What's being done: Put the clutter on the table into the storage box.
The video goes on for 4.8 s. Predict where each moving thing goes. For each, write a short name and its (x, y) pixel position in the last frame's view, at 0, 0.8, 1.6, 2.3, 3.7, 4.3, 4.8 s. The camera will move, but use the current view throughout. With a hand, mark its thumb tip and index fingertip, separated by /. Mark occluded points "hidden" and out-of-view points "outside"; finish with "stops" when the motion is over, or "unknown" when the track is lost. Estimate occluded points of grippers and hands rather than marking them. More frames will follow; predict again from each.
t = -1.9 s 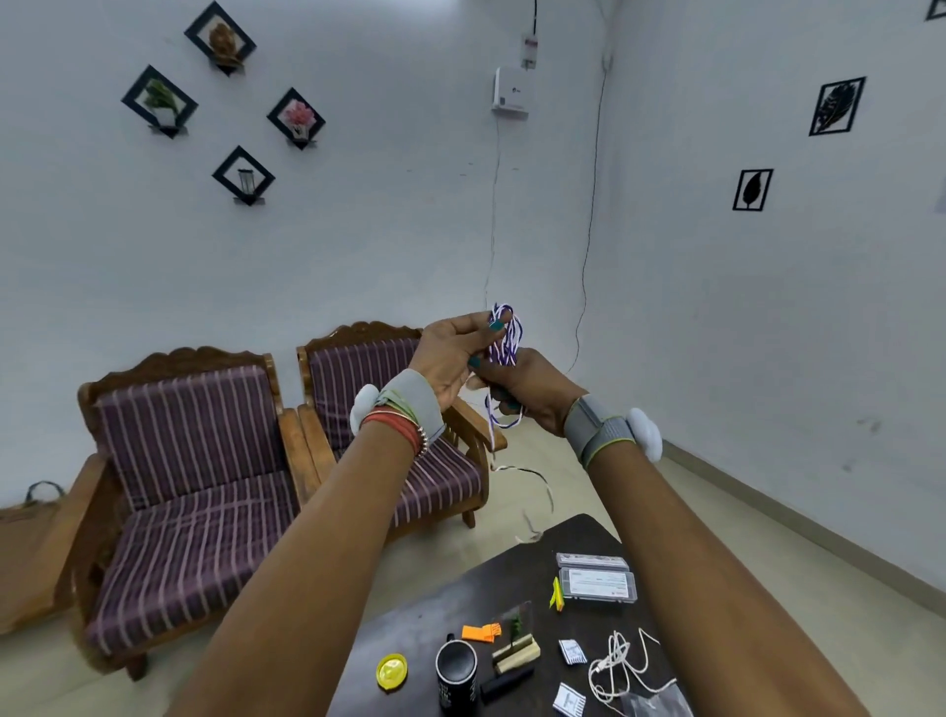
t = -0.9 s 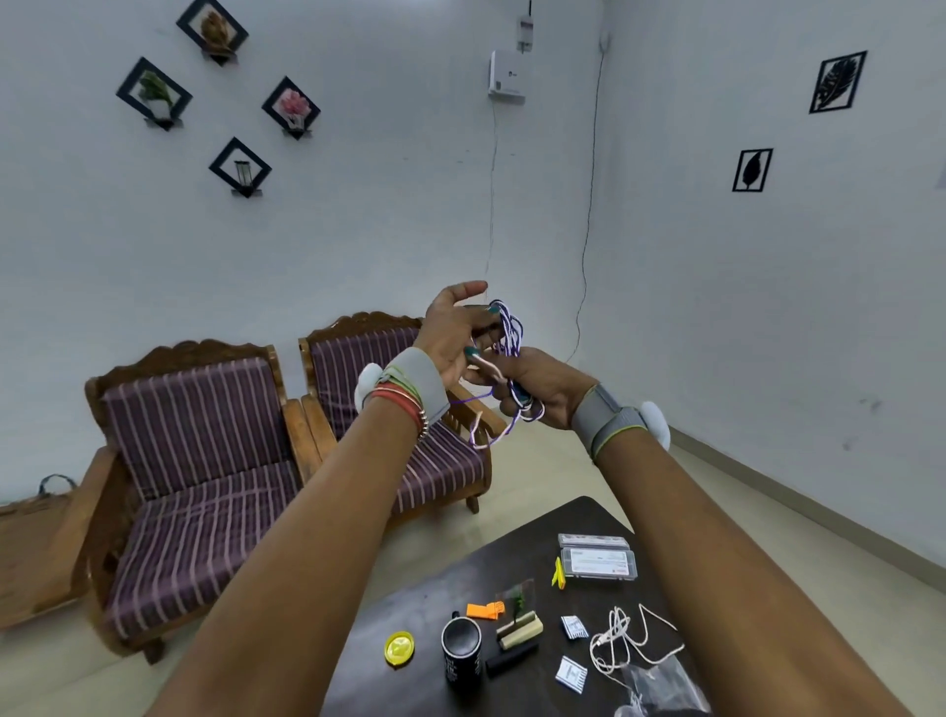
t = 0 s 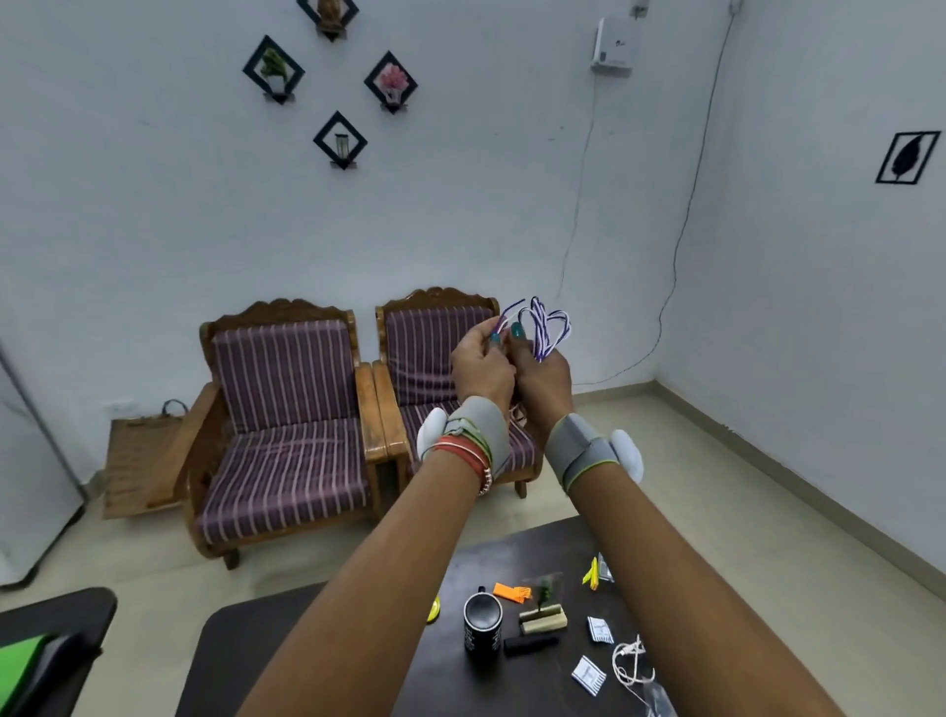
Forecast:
purple and white cord: (541, 331) (500, 418) (574, 676) (635, 680) (560, 555) (220, 484) outside
small striped packet: (588, 676) (588, 676) (588, 676) (597, 678) (497, 561) (94, 531) outside
small striped packet: (600, 630) (600, 630) (600, 630) (600, 630) (498, 568) (104, 537) outside
left hand: (495, 346)/(502, 325) (388, 472)/(405, 451) (514, 629)/(521, 619) (593, 680)/(593, 658) (504, 562)/(499, 561) (119, 519)/(106, 523) outside
right hand: (513, 334)/(501, 352) (487, 431)/(472, 444) (551, 690)/(545, 700) (623, 679)/(617, 689) (547, 559)/(545, 576) (205, 508)/(201, 522) outside

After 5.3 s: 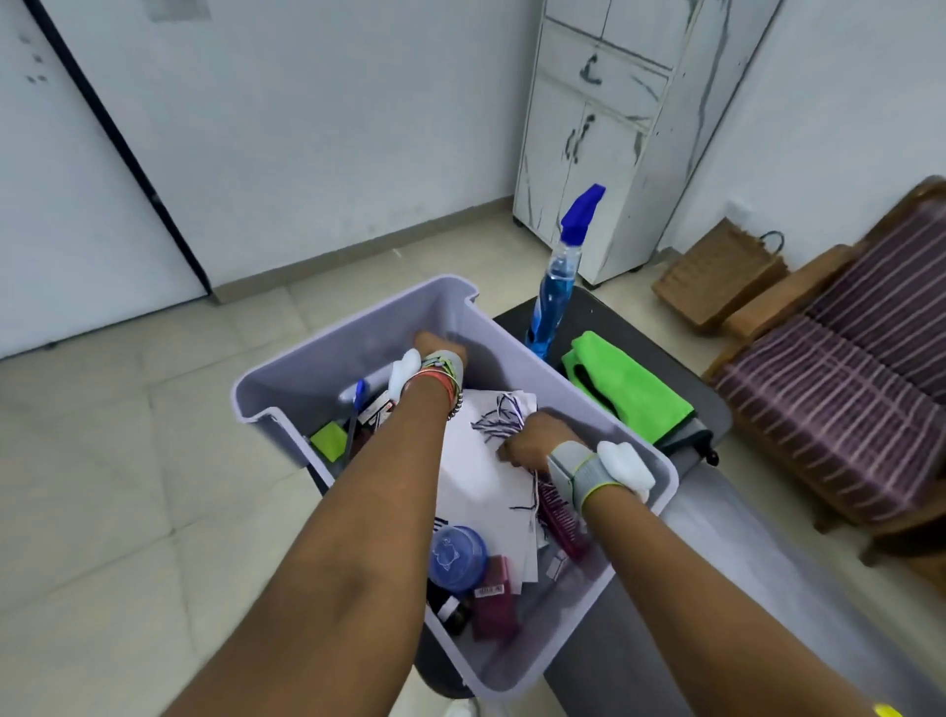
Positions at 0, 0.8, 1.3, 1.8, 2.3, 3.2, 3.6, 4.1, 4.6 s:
purple and white cord: (503, 421) (529, 490) (529, 490) hidden hidden hidden hidden hidden hidden
left hand: (449, 333)/(451, 349) (612, 275)/(618, 268) outside outside outside outside outside unknown
right hand: (503, 455)/(511, 454) (690, 298)/(668, 314) outside outside outside outside outside unknown

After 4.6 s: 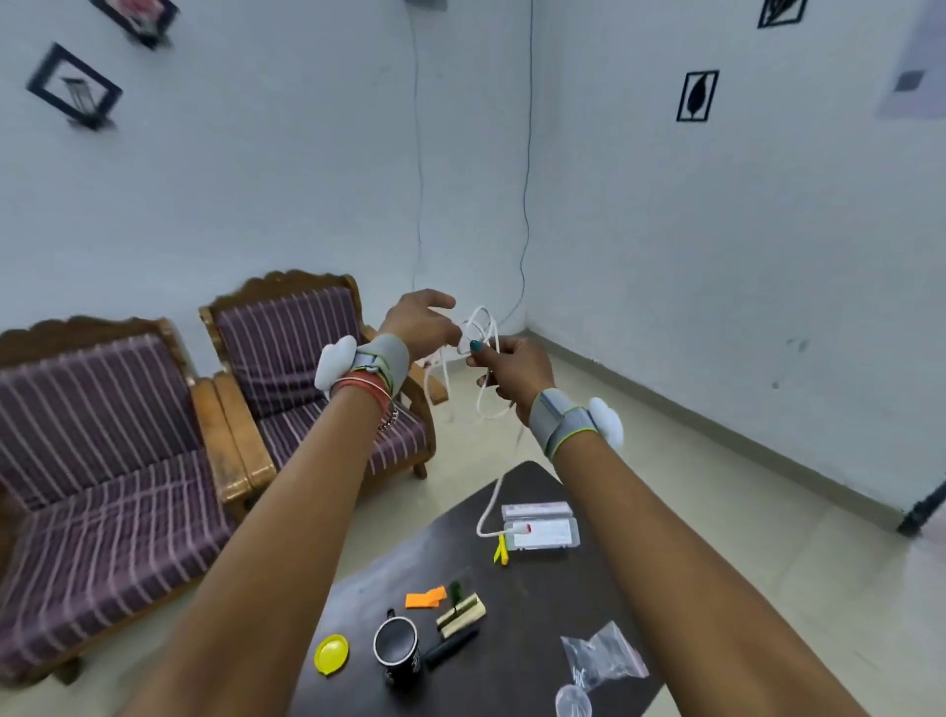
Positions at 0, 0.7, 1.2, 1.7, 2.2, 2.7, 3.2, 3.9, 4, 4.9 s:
white USB cable: (476, 355) (381, 372) (281, 388) (243, 428) (201, 386) (186, 413) (149, 403) (139, 374) (172, 354) (200, 360)
left hand: (453, 334)/(453, 305) (342, 311)/(352, 312) (233, 241)/(246, 244) (181, 188)/(171, 186) (185, 287)/(203, 293) (221, 336)/(250, 339) (179, 288)/(169, 262) (193, 301)/(214, 306) (205, 318)/(227, 329) (213, 256)/(202, 220)
right hand: (471, 344)/(472, 355) (399, 365)/(419, 332) (314, 327)/(302, 339) (212, 280)/(208, 273) (280, 162)/(255, 176) (315, 184)/(289, 204) (133, 244)/(175, 327) (268, 200)/(247, 227) (294, 205)/(275, 228) (209, 274)/(218, 311)

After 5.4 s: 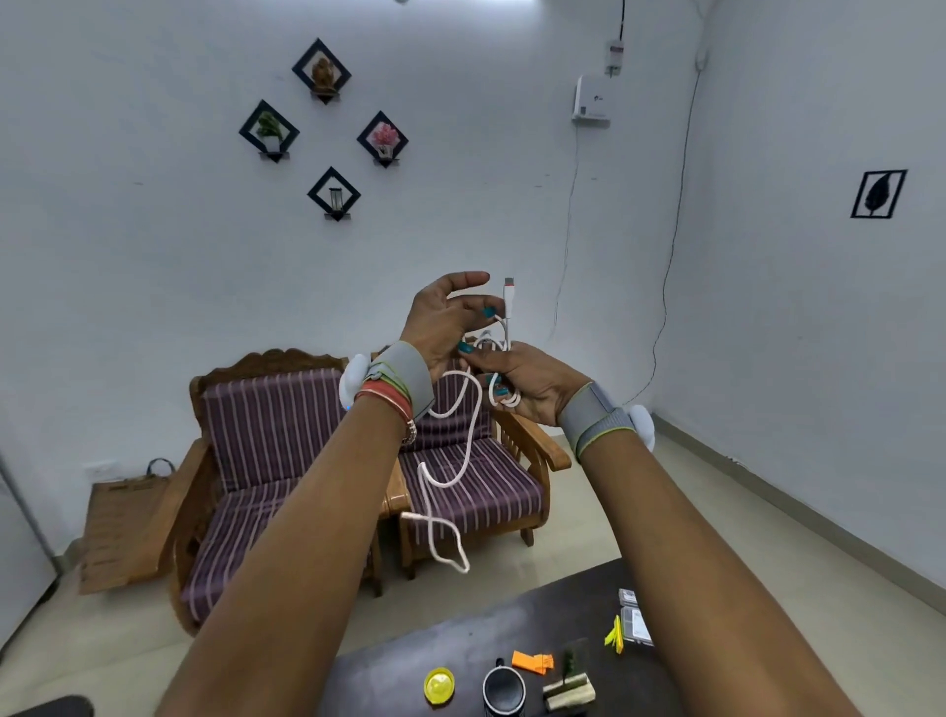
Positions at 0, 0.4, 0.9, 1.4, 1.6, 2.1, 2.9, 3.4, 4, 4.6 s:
white USB cable: (482, 384) (500, 361) (489, 370) (526, 327) (546, 300) (502, 334) (589, 288) (512, 357) (533, 368) (613, 438)
left hand: (483, 320)/(485, 285) (487, 344)/(488, 360) (462, 339)/(464, 334) (471, 340)/(493, 374) (507, 391)/(513, 382) (472, 325)/(488, 306) (515, 380)/(530, 402) (487, 338)/(498, 324) (504, 343)/(501, 314) (540, 440)/(560, 469)
right hand: (461, 354)/(450, 358) (492, 324)/(485, 324) (460, 323)/(464, 355) (515, 309)/(501, 309) (528, 295)/(515, 294) (481, 335)/(501, 354) (570, 284)/(559, 292) (468, 374)/(482, 391) (501, 361)/(496, 379) (584, 428)/(576, 445)

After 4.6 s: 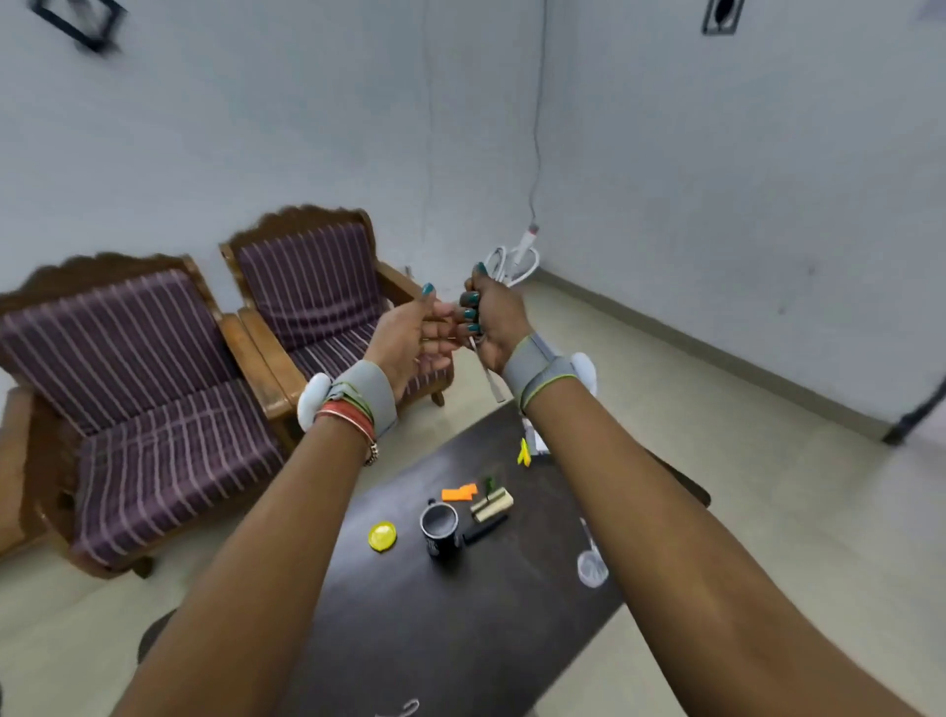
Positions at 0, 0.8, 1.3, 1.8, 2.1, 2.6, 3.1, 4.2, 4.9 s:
white USB cable: (507, 273) (628, 500) (653, 485) (646, 497) (615, 462) (459, 383) (82, 462) hidden hidden
clear plastic zip bag: (608, 525) (608, 525) (620, 533) (591, 512) (543, 485) (376, 411) outside hidden hidden
left hand: (433, 289)/(459, 316) (577, 485)/(578, 484) (631, 535)/(615, 498) (585, 505)/(582, 503) (530, 478)/(538, 474) (356, 411)/(373, 403) outside unknown
right hand: (477, 270)/(470, 287) (607, 505)/(600, 512) (637, 495)/(633, 504) (629, 500)/(624, 510) (593, 468)/(593, 479) (438, 402)/(443, 412) (57, 484)/(71, 505) unknown

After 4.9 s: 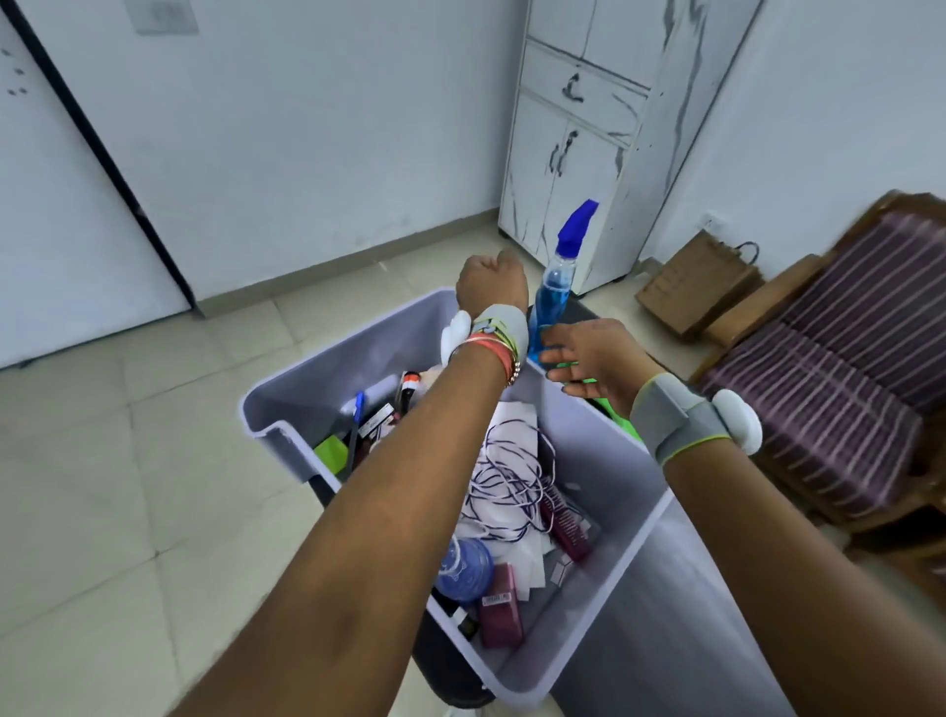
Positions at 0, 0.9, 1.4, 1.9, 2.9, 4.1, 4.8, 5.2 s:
left hand: (504, 257)/(518, 270) outside outside outside outside outside/(917, 716) outside outside
right hand: (550, 330)/(544, 339) outside outside outside outside outside outside outside

